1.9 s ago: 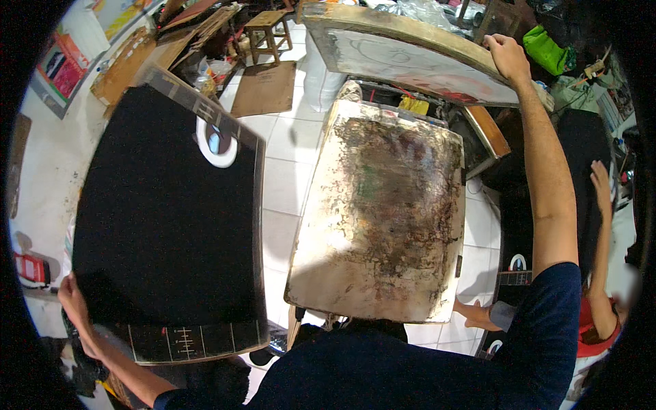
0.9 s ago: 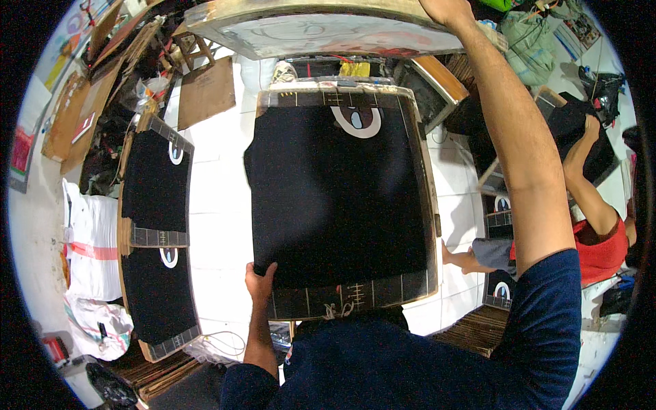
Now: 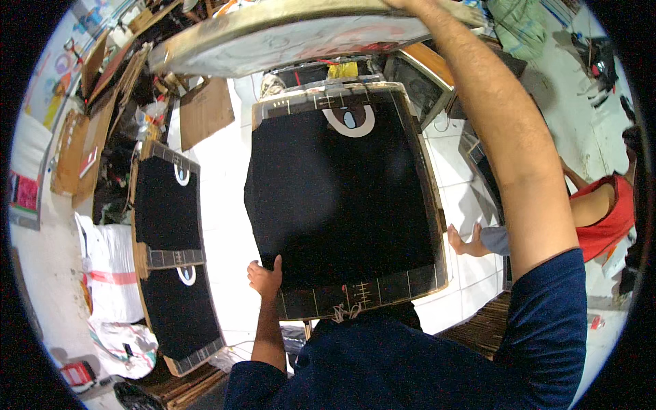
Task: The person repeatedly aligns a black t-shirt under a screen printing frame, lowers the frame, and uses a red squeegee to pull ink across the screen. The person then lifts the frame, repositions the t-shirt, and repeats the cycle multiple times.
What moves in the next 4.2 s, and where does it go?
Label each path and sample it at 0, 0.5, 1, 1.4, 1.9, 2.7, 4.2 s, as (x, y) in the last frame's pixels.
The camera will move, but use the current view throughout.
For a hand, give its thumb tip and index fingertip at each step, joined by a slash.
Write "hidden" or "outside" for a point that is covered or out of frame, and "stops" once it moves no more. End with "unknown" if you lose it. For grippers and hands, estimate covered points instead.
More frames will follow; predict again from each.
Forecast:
wooden screen printing frame: (308, 39) (341, 149) (335, 160) (333, 163) (334, 162) (335, 153) (316, 42)
small squeegee with red ink: hidden (371, 82) (371, 82) (369, 84) (369, 83) (381, 105) hidden
board with black t-shirt: (341, 200) (354, 236) stops
left hand: (279, 255)/(253, 260) (252, 211)/(268, 210) (329, 233)/(304, 214) (328, 238)/(303, 219) (329, 238)/(305, 219) (316, 233)/(307, 218) (296, 299)/(300, 303)
right hand: outside (375, 177)/(376, 166) (373, 94)/(366, 73) (380, 94)/(372, 86) (378, 93)/(373, 85) (391, 113)/(381, 105) outside

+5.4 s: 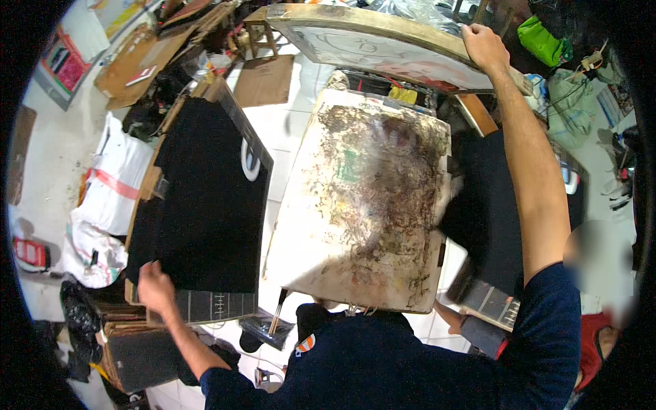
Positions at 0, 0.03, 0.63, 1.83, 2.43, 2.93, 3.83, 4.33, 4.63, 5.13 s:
wooden screen printing frame: (384, 46) (386, 47) (394, 48) (388, 48) (383, 48) (401, 83) (367, 163) (367, 164) (366, 163) (368, 159)
board with black t-shirt: (205, 205) (199, 213) (171, 257) (362, 205) (361, 203) (374, 202) stops
left hand: (157, 262)/(154, 264) (141, 274)/(138, 276) (115, 358)/(124, 366) (280, 251)/(261, 246) (279, 249)/(257, 240) (307, 172)/(279, 157) (331, 228)/(326, 202) (331, 232)/(326, 205) (332, 230)/(328, 203) (333, 223)/(329, 200)
right hand: (465, 27)/(468, 29) (463, 26)/(466, 27) (455, 24)/(460, 26) (466, 19)/(471, 23) (460, 11)/(468, 19) (457, 71)/(459, 74) (424, 119)/(421, 103) (427, 132)/(424, 122) (428, 122)/(425, 112) (425, 150)/(424, 141)

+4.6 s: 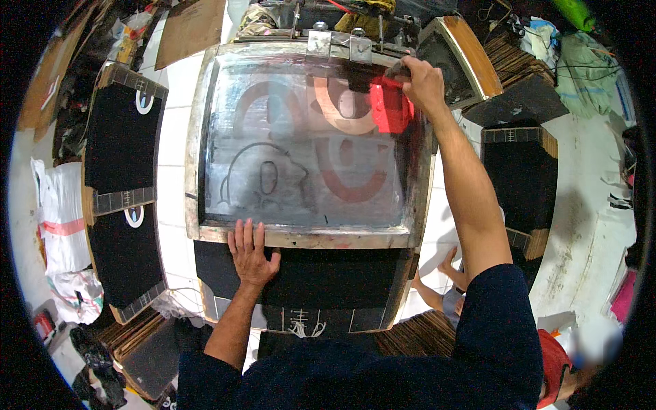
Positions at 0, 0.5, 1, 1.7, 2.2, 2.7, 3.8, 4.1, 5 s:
wooden screen printing frame: (310, 147) (311, 144) (313, 150) (314, 148) (284, 167) (335, 8) outside outside (304, 8)
small squeegee with red ink: (396, 71) (405, 131) (412, 107) (439, 95) (439, 95) hidden hidden hidden hidden
board with black t-shirt: (127, 261) (127, 261) (127, 261) (127, 261) (127, 261) (127, 261) (125, 222) (108, 218) (321, 177)
left hand: (274, 246)/(260, 222) (273, 242)/(261, 220) (274, 247)/(260, 227) (276, 245)/(262, 226) (202, 222)/(146, 207) (251, 297)/(249, 290) (89, 358)/(87, 354) (94, 375)/(97, 369) (227, 277)/(212, 271)
right hand: (404, 80)/(401, 64) (398, 125)/(397, 113) (396, 101)/(398, 81) (396, 182)/(410, 160) (466, 174)/(481, 157) (547, 44)/(544, 43) (540, 5)/(536, 4) outside (557, 28)/(545, 30)

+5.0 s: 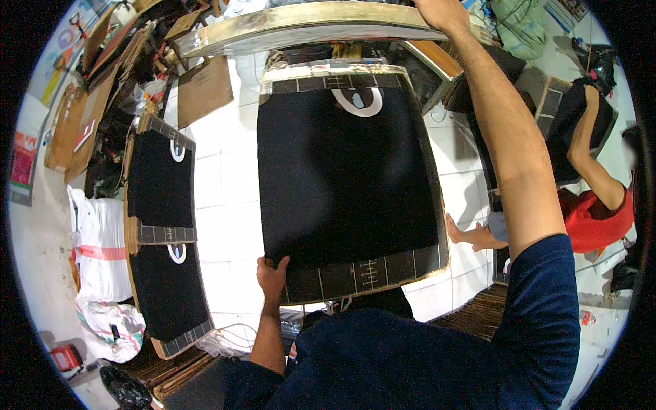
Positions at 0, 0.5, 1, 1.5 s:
wooden screen printing frame: (323, 29) (318, 26) (300, 42) (325, 16)
left hand: (285, 257)/(269, 258) (278, 261)/(260, 262) (275, 253)/(255, 257) (281, 252)/(261, 252)

